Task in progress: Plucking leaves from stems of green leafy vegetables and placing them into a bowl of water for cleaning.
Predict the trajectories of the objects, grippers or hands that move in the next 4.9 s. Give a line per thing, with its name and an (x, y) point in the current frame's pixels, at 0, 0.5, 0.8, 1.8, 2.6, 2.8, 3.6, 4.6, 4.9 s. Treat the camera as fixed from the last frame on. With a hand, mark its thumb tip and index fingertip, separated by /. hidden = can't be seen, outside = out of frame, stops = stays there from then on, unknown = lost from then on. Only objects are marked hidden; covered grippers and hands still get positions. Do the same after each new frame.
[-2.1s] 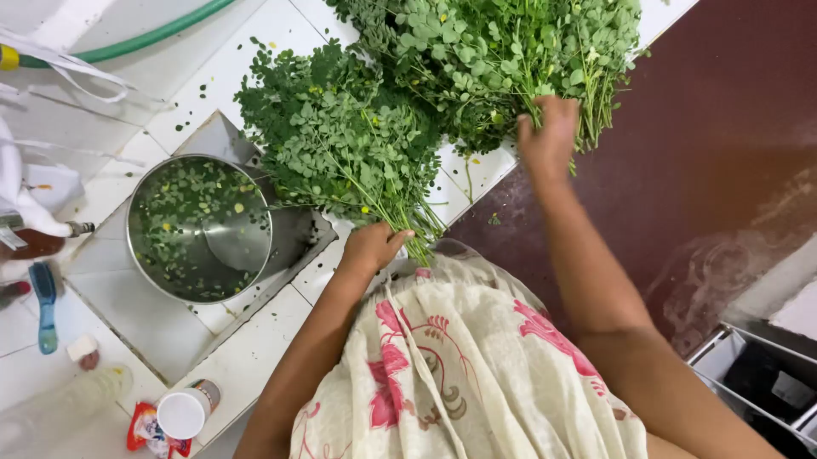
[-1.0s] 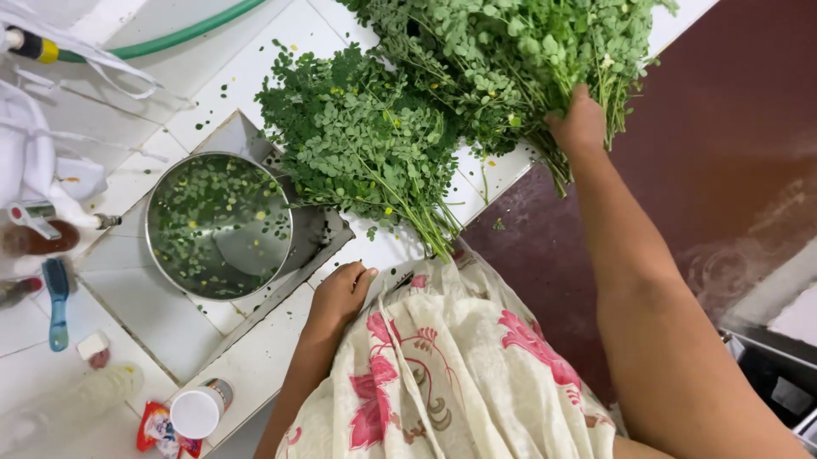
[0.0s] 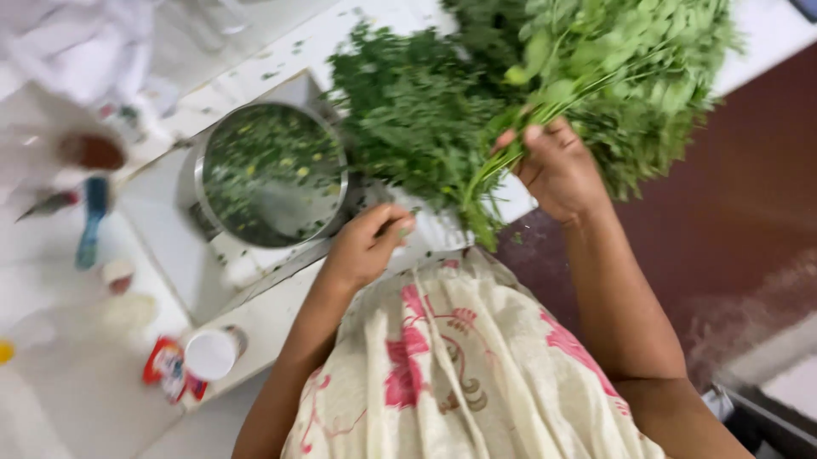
large leafy moringa branch: (600, 70) (290, 116) (281, 161) (286, 153) (292, 159) (298, 158) (293, 157) stops
left hand: (411, 224)/(414, 223) (304, 257)/(290, 247) (301, 261)/(289, 252) (275, 256)/(269, 252) (306, 253)/(291, 232) (278, 252)/(269, 237) (282, 255)/(291, 251) (280, 270)/(281, 267) (306, 220)/(306, 219)
right hand: (530, 132)/(527, 117) (308, 232)/(303, 215) (300, 249)/(303, 240) (310, 221)/(303, 234) (306, 239)/(315, 237) (316, 236)/(323, 237) (317, 230)/(323, 232) (318, 228)/(325, 233) (307, 239)/(317, 242)

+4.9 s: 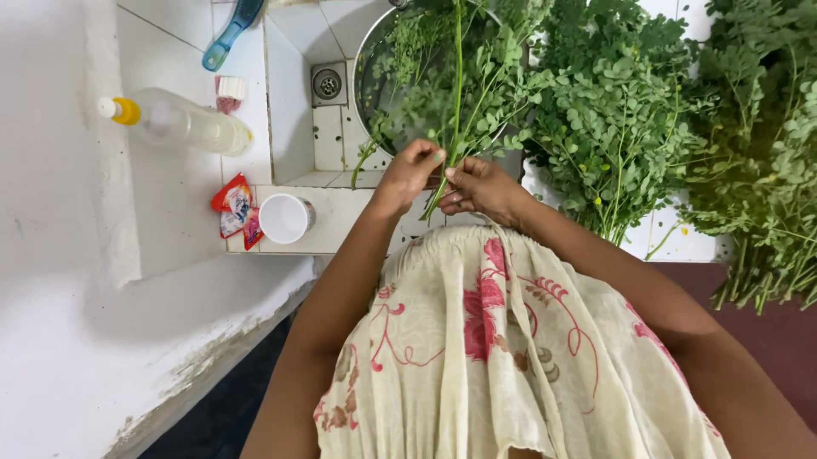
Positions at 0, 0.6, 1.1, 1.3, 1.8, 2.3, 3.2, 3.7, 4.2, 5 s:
large leafy moringa branch: (475, 79) (457, 78) (461, 76) (460, 74) (418, 75) (461, 75) (447, 66) (456, 67) (478, 58) (549, 57)
small bunch of moringa sprigs: hidden (375, 83) (398, 95) (416, 95) (460, 94) stops
left hand: (442, 149)/(438, 148) (430, 159)/(430, 157) (410, 169)/(409, 171) (450, 141)/(444, 142) (427, 125)/(423, 125) (453, 153)/(448, 150) (448, 160)/(435, 154) (429, 145)/(422, 146) (444, 136)/(434, 134) (409, 137)/(403, 135)
right hand: (445, 172)/(449, 179) (443, 171)/(449, 179) (454, 175)/(461, 178) (448, 178)/(458, 181) (517, 131)/(519, 136) (462, 145)/(462, 148) (477, 118)/(476, 124) (447, 136)/(451, 138) (454, 134)/(458, 137) (487, 131)/(485, 128)

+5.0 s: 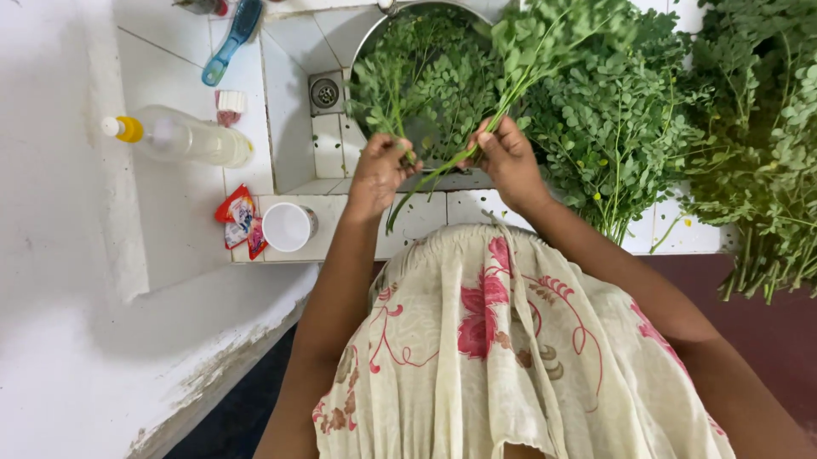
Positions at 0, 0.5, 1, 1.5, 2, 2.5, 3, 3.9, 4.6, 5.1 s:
large leafy moringa branch: (539, 57) (540, 55) (541, 69) (502, 74) (508, 66) (488, 65) (509, 77) (439, 83) (433, 116) (441, 100)
thick bare green stem: hidden hidden hidden hidden hidden hidden (375, 235) (358, 227) stops
left hand: (406, 141)/(399, 140) (408, 168)/(413, 158) (442, 150)/(444, 146) (458, 147)/(465, 143) (438, 144)/(440, 136) (429, 151)/(437, 133) (347, 199)/(345, 194) (398, 150)/(400, 132) (415, 153)/(413, 162) (387, 114)/(389, 106)
right hand: (481, 133)/(479, 130) (488, 126)/(486, 125) (499, 130)/(494, 127) (502, 145)/(492, 140) (485, 153)/(484, 143) (495, 151)/(490, 137) (478, 162)/(475, 157) (460, 126)/(462, 104) (449, 152)/(450, 148) (499, 88)/(496, 81)

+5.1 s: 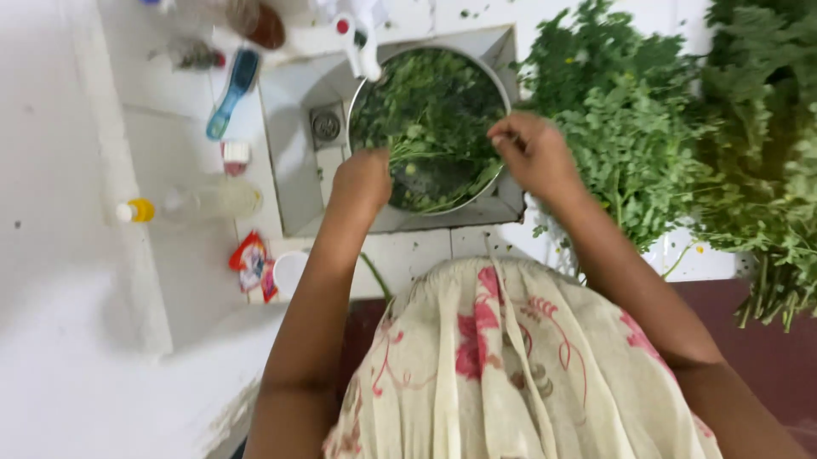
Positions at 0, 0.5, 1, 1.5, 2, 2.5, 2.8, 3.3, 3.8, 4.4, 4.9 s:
large leafy moringa branch: (440, 147) (489, 106) (577, 111) (637, 181) (619, 172) (619, 172) (619, 172) (619, 172) (619, 172) hidden hidden
small bunch of moringa sprigs: (442, 170) (442, 170) (442, 170) (442, 170) (442, 170) (436, 169) (441, 161) (455, 163) (407, 176) (668, 194) (628, 199)
left hand: (386, 168)/(388, 158) (419, 189)/(430, 155) (567, 219)/(553, 162) (637, 287)/(634, 271) (474, 223)/(489, 208) (368, 204)/(372, 199) (374, 199)/(395, 182) (424, 160)/(423, 176) (354, 206)/(365, 197) (576, 266)/(585, 263) (613, 306)/(607, 291)
right hand: (496, 144)/(492, 137) (507, 204)/(504, 200) (708, 235)/(676, 230) (636, 266)/(653, 235) (643, 274)/(664, 243) (671, 246)/(680, 230) (614, 234)/(616, 219) (647, 245)/(642, 233) (654, 236)/(646, 231) (662, 248)/(658, 241) (647, 287)/(659, 262)

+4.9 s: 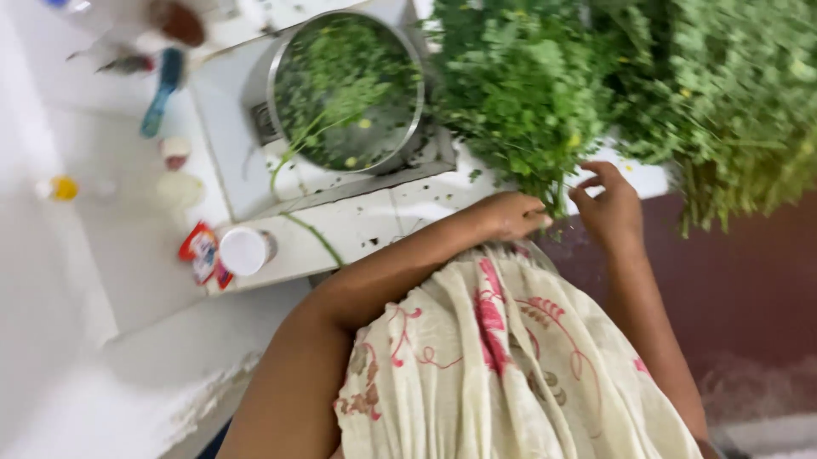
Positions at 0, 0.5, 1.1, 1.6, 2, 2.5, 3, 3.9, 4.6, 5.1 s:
long leafy moringa sprig: (334, 96) (335, 94) (344, 73) (382, 38) (424, 20) (346, 45) (357, 36) (351, 56) (405, 63) (353, 60)
small bunch of moringa sprigs: (543, 115) (533, 100) stops
left hand: (551, 222)/(548, 214) (283, 168)/(262, 151) (308, 174)/(320, 166) (357, 140)/(359, 133) (337, 137)/(344, 133) (359, 116)/(362, 113) (373, 122)/(377, 130) (376, 124)/(371, 122) (373, 142)/(373, 146) (361, 122)/(362, 123)
right hand: (574, 192)/(581, 167) (551, 188)/(569, 162) (464, 161)/(462, 153) (356, 116)/(365, 118) (378, 107)/(374, 104) (368, 136)/(377, 126) (370, 131)/(380, 127) (372, 169)/(375, 166) (379, 136)/(382, 135) (371, 148)/(373, 147)

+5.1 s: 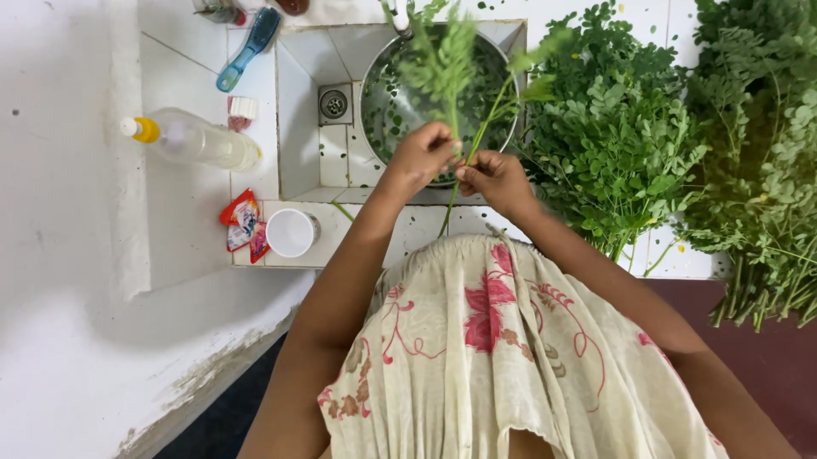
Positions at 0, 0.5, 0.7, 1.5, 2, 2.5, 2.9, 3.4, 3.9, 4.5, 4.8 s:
long leafy moringa sprig: (472, 83) (487, 88) (484, 90) (452, 117) (358, 136) (392, 140) (413, 129) (428, 143) (417, 110) (508, 86) (656, 146)
thin bare green stem: hidden hidden hidden hidden (382, 233) (370, 221) stops
left hand: (456, 142)/(455, 143) (465, 146)/(464, 144) (462, 150)/(460, 149) (424, 187)/(424, 183) (343, 205)/(339, 197) (365, 198)/(364, 191) (372, 137)/(367, 130) (409, 133)/(405, 134) (373, 115)/(380, 111) (414, 146)/(414, 128) (574, 214)/(576, 205)
right hand: (458, 170)/(459, 169) (459, 180)/(458, 181) (461, 178)/(459, 181) (434, 201)/(430, 199) (376, 193)/(377, 189) (390, 187)/(388, 185) (454, 149)/(451, 136) (448, 161)/(444, 149) (474, 151)/(472, 143) (536, 196)/(529, 185) (630, 181)/(629, 179)

